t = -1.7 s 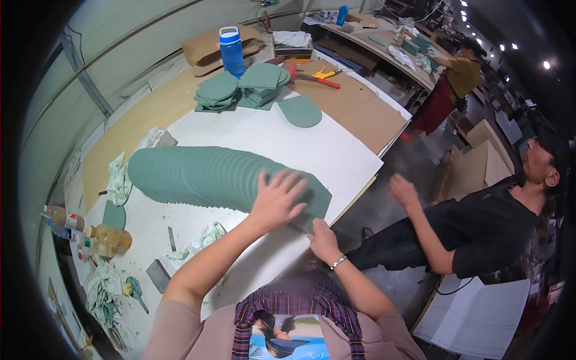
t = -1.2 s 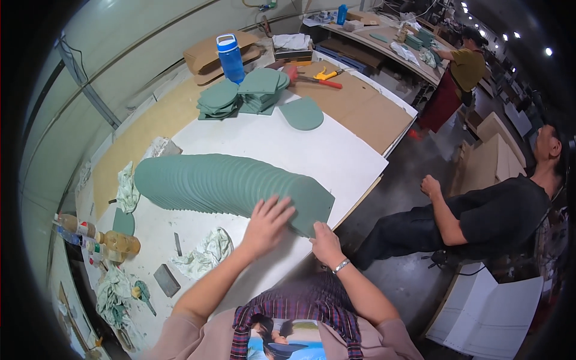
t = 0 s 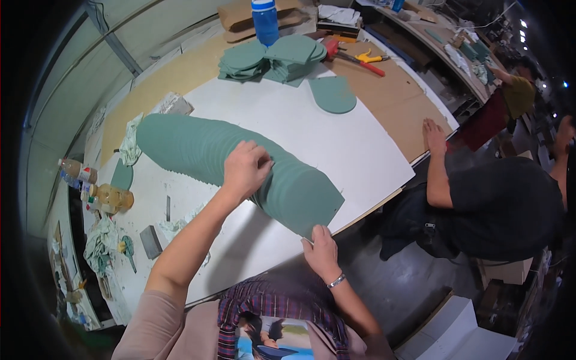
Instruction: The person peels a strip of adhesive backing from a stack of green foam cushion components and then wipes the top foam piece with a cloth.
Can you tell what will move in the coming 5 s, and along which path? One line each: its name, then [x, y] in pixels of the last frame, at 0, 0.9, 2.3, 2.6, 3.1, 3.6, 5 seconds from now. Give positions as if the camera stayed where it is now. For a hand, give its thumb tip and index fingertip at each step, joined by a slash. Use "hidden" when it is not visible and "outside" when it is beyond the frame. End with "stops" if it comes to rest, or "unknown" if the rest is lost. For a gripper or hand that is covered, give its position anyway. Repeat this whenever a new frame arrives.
white-green wiping cloth: [184, 224] [184, 224] [186, 210] [164, 140] [165, 142] [177, 149] [186, 149]
left hand: [271, 162]/[266, 161] [253, 168]/[253, 158] [184, 205]/[189, 190] [205, 125]/[217, 119] [200, 129]/[210, 124] [191, 140]/[199, 129] [183, 152]/[189, 141]
right hand: [306, 240]/[316, 236] [309, 245]/[316, 244] [310, 175]/[309, 168] [309, 174]/[307, 166] [305, 171]/[306, 168] stops

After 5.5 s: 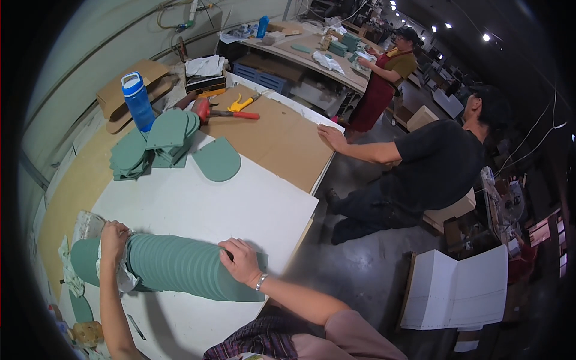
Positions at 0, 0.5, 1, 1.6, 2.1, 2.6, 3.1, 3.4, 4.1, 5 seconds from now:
white-green wiping cloth: [124, 270] [123, 277] [126, 284] [117, 277] [126, 290] [103, 269] [111, 267] [117, 266] [137, 303] hidden
left hand: [128, 235]/[126, 232] [119, 244]/[117, 242] [128, 285]/[126, 284] [136, 262]/[131, 248] [123, 288]/[121, 273] [120, 249]/[119, 241] [116, 256]/[114, 246] [119, 273]/[113, 261] [153, 296]/[151, 287] [189, 284]/[175, 284]
right hand: [222, 250]/[222, 247] [222, 250]/[223, 246] [220, 251]/[221, 247] [232, 246]/[228, 242] [233, 244]/[229, 240] [227, 249]/[226, 245] unknown

